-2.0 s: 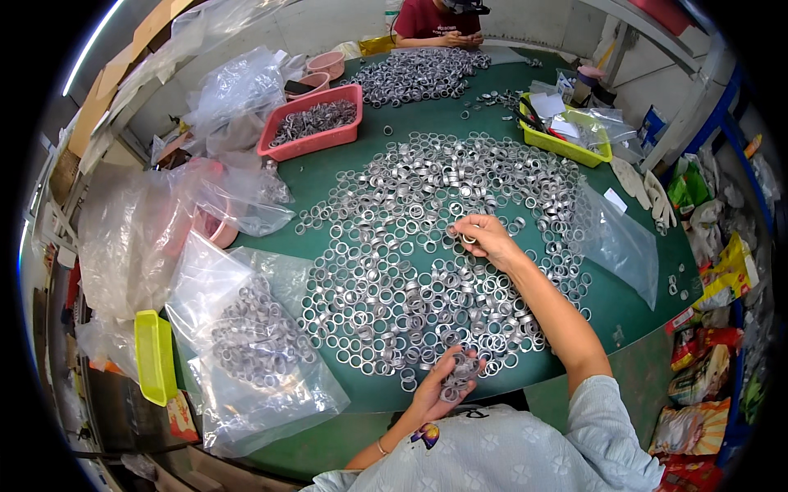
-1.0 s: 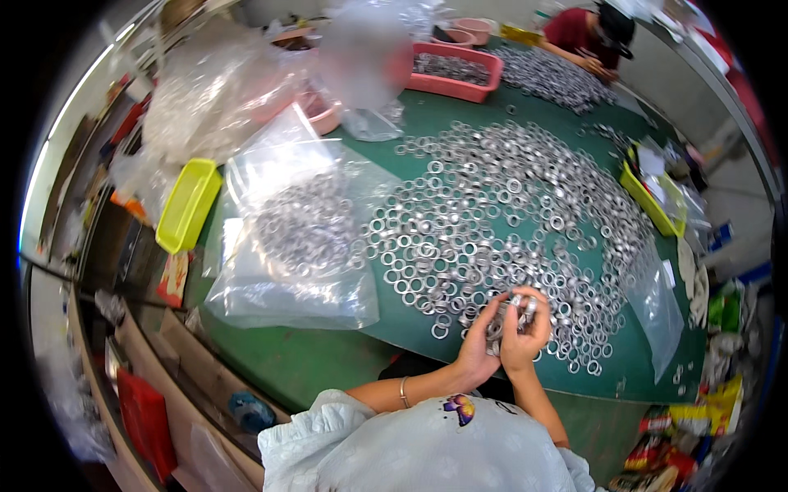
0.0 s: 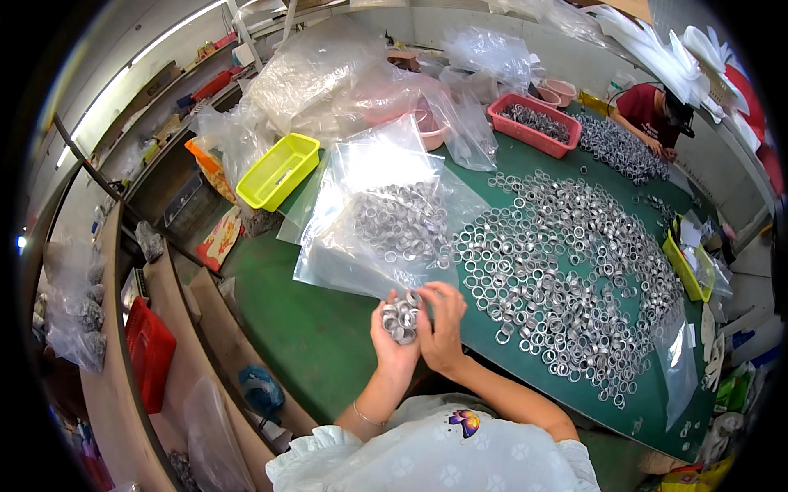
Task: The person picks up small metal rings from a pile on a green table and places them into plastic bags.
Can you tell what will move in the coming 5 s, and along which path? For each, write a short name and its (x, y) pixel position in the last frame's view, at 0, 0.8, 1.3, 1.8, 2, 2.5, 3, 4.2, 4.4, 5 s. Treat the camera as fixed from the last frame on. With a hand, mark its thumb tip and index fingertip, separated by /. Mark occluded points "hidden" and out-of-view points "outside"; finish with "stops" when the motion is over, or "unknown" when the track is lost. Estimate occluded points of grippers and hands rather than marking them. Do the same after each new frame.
handful of metal rings: (400, 319) (374, 207) hidden hidden hidden hidden hidden hidden hidden hidden
clear plastic bag of rings: (385, 219) (385, 220) (403, 223) stops
left hand: (379, 304)/(392, 291) (362, 183)/(366, 180) (379, 244)/(370, 223) (517, 354)/(538, 330) (524, 329)/(544, 309) (527, 280)/(534, 256) (542, 380)/(566, 370) (515, 302)/(520, 282) (513, 295)/(518, 284) (552, 331)/(559, 324)
right hand: (414, 321)/(418, 293) (455, 248)/(456, 245) (562, 367)/(581, 343) (579, 372)/(611, 353) (601, 353)/(622, 334) (605, 310)/(616, 294) (587, 333)/(593, 315) (576, 295)/(580, 283) (576, 298)/(579, 289) (590, 314)/(581, 312)

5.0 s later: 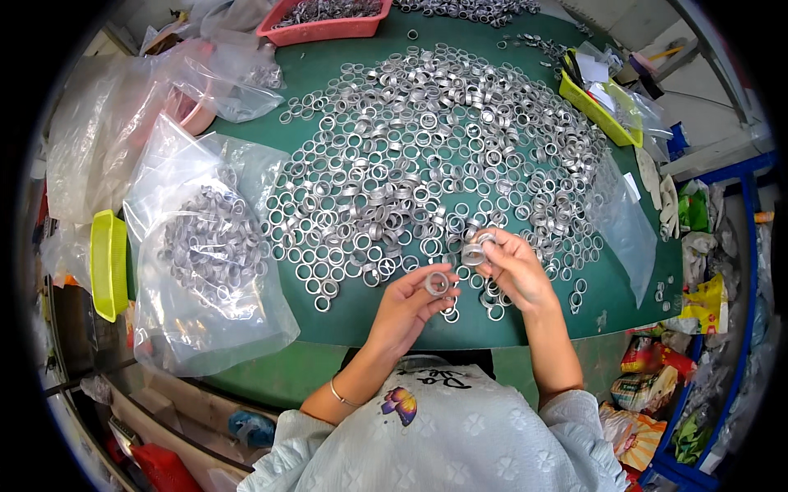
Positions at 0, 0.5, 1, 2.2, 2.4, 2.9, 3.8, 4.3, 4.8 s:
handful of metal rings: (437, 284) (450, 278) (425, 281) (419, 318) (430, 317) (421, 321) (404, 327) (394, 338) (364, 310)
left hand: (440, 286)/(449, 266) (452, 290)/(455, 259) (431, 287)/(436, 261) (434, 296)/(456, 277) (426, 289)/(449, 292) (427, 296)/(442, 297) (398, 299)/(420, 298) (397, 312)/(408, 305) (360, 292)/(358, 272)
right hand: (486, 243)/(473, 242) (472, 271)/(465, 259) (501, 227)/(515, 233) (475, 267)/(477, 267) (465, 289)/(462, 281) (490, 257)/(489, 251) (426, 273)/(427, 266) (388, 266)/(378, 240) (396, 267)/(397, 256)

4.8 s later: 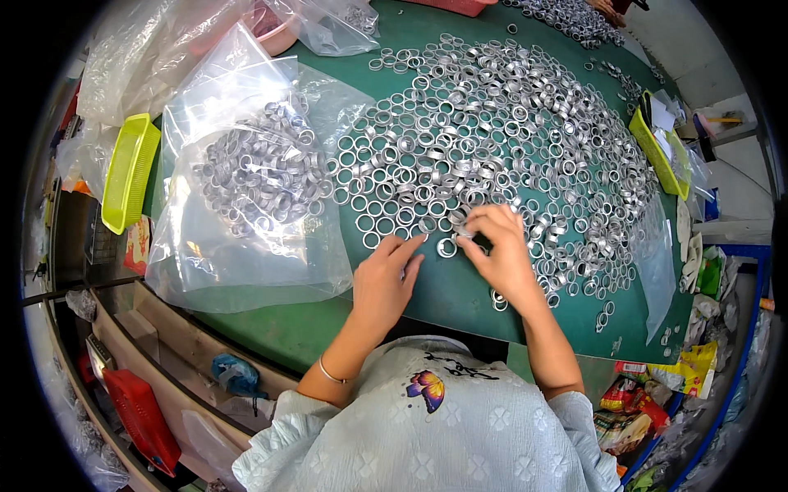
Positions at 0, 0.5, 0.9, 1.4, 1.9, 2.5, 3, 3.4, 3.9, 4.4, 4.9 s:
handful of metal rings: (421, 278) (399, 240) (435, 276) (435, 288) (445, 309) (458, 309) (456, 312) (454, 314) (458, 315) (461, 311) (464, 296)
left hand: (419, 259)/(424, 238) (423, 235)/(424, 231) (428, 252)/(452, 247) (435, 266)/(452, 260) (452, 287)/(461, 278) (464, 285)/(478, 278) (464, 288)/(475, 285) (463, 290)/(473, 286) (467, 291)/(476, 286) (467, 288)/(477, 280) (462, 276)/(478, 265)
right hand: (462, 243)/(467, 232) (454, 224)/(458, 217) (452, 280)/(457, 268) (467, 250)/(464, 219) (534, 215)/(541, 206) (504, 258)/(497, 239) (519, 241)/(525, 221) (494, 200)/(495, 179) (528, 190)/(534, 178) (518, 181)/(522, 177) (515, 224)/(511, 210)

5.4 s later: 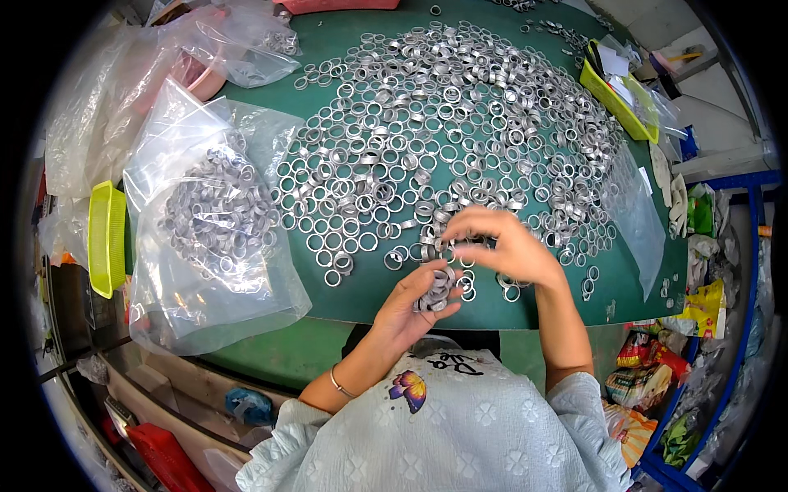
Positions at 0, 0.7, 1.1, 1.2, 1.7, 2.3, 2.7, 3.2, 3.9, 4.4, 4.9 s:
handful of metal rings: (435, 292) (440, 318) (429, 307) (435, 307) (433, 309) (442, 317) (446, 318) (447, 317) (464, 317) (488, 337) (488, 321)
left hand: (427, 275)/(445, 263) (435, 304)/(453, 298) (415, 277)/(446, 277) (420, 284)/(447, 283) (426, 281)/(452, 279) (438, 296)/(460, 289) (442, 298)/(463, 291) (443, 299)/(464, 289) (458, 293)/(472, 305) (486, 313)/(495, 328) (490, 293)/(502, 302)
right hand: (459, 246)/(450, 229) (468, 226)/(473, 219) (453, 292)/(453, 279) (456, 271)/(458, 255) (465, 311)/(461, 296) (504, 244)/(505, 240) (518, 245)/(508, 239) (493, 288)/(494, 276) (523, 293)/(529, 277) (555, 249)/(563, 233) (534, 296)/(549, 266)

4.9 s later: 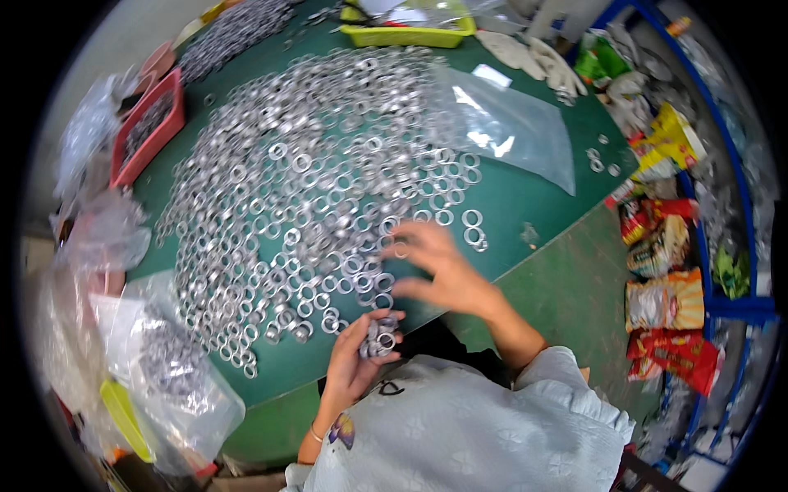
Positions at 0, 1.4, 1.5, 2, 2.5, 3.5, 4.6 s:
small metal ring: hidden (384, 311) (386, 310) (384, 311) (381, 315) (590, 172) hidden
left hand: (361, 315)/(386, 311) (363, 318)/(396, 314) (369, 322)/(395, 319) (379, 319)/(396, 318) (377, 324)/(399, 326) (350, 308)/(379, 303) (376, 312)/(401, 296)
right hand: (400, 293)/(390, 260) (396, 311)/(385, 317) (397, 309)/(389, 315) (395, 302)/(370, 298) (393, 302)/(369, 303) (587, 176)/(600, 173) (419, 182)/(420, 175)

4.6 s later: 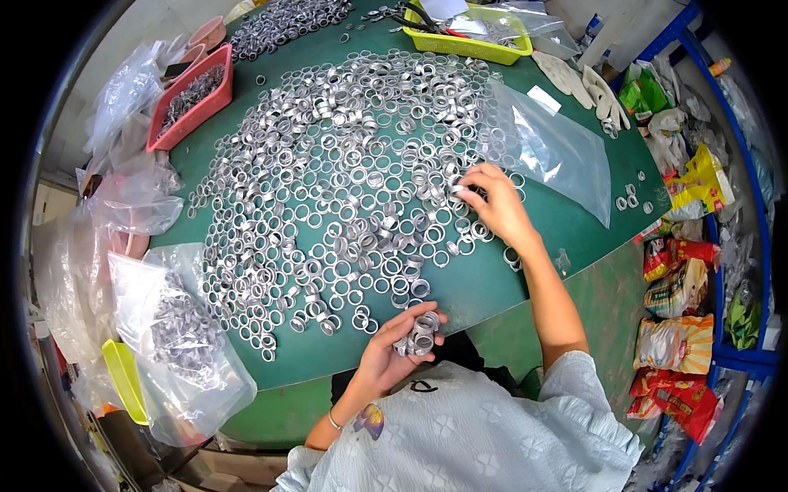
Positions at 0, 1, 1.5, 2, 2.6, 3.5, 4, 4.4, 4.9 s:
handful of metal rings: (417, 336) (417, 330) (413, 332) (414, 333) hidden (401, 330) (401, 341) (401, 348) (407, 350)
right hand: (463, 194)/(465, 187) (437, 196)/(441, 184) (429, 201)/(427, 188) (437, 191)/(437, 177) (444, 186)/(434, 182) (408, 238)/(405, 229) (433, 217)/(438, 212) (456, 259)/(465, 248) (416, 347)/(413, 327)

